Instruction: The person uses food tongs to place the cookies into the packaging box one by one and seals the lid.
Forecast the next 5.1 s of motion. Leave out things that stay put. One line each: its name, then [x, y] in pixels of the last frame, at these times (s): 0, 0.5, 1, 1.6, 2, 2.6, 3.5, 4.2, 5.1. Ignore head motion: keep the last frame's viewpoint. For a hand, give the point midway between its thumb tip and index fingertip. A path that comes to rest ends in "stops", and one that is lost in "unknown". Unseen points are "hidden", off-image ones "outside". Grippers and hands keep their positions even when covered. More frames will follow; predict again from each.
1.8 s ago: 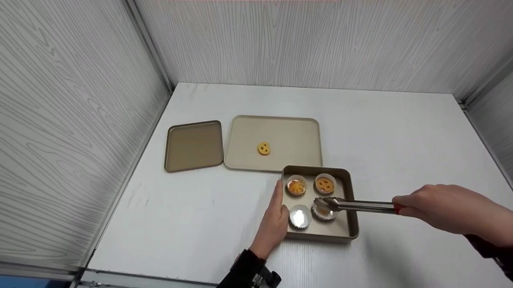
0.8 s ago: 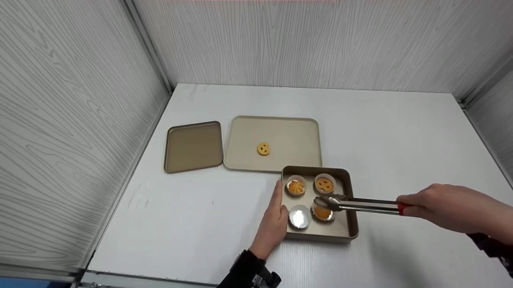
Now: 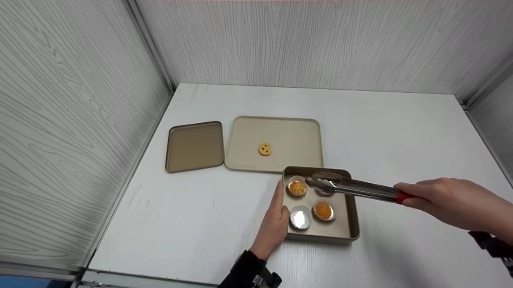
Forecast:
metal tongs with red handles: [382, 192] [370, 180] [356, 169] [334, 163] [321, 161] [312, 159] [307, 156] [311, 156] [326, 161]
pretzel-shaped cookie: [265, 149] [265, 149] [265, 149] [265, 149] [265, 149] [265, 149] [269, 145] [272, 145] [286, 148]
right hand: [399, 200] [385, 188] [370, 179] [345, 171] [330, 167] [320, 164] [313, 159] [319, 160] [337, 166]

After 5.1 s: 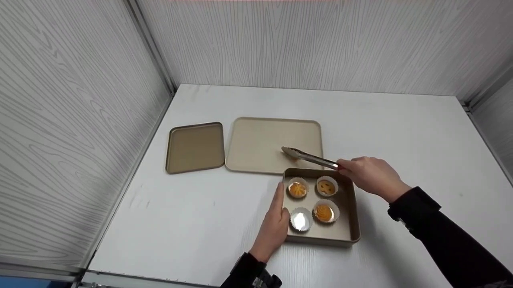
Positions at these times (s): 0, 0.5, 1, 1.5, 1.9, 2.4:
metal tongs with red handles: [327, 163] [335, 167] [339, 169] [352, 170] [359, 178] [365, 189]
pretzel-shaped cookie: [286, 150] [291, 153] [293, 154] [302, 150] [305, 156] [304, 168]
right hand: [338, 168] [346, 173] [350, 175] [360, 177] [369, 185] [374, 194]

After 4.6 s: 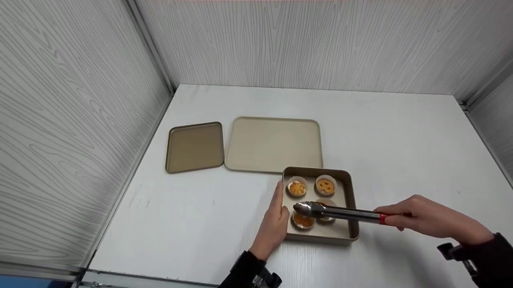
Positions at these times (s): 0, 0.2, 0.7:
metal tongs with red handles: [366, 216] [367, 215] [376, 206]
right hand: [374, 215] [376, 214] [387, 205]

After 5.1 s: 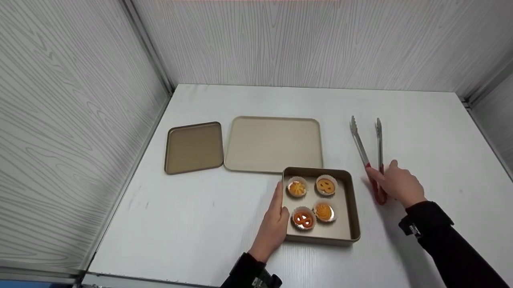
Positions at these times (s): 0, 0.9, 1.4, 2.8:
left hand: [279, 190] [279, 190] [281, 190] [199, 160]
right hand: [376, 164] [375, 161] [354, 179] [347, 184]

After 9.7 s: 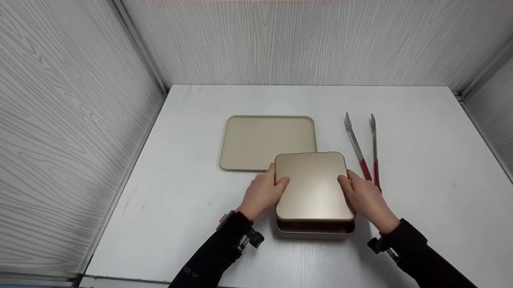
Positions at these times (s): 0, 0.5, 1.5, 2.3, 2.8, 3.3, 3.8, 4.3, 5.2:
square gold tin lid: [313, 186] [313, 188] [314, 193] [313, 196] stops
left hand: [276, 165] [276, 167] [277, 171] [278, 172] [275, 171] [302, 176] [306, 189] [315, 214] [319, 216]
right hand: [339, 177] [338, 175] [341, 176] [341, 177] [345, 175] [324, 172] [319, 180] [321, 180] [342, 176]

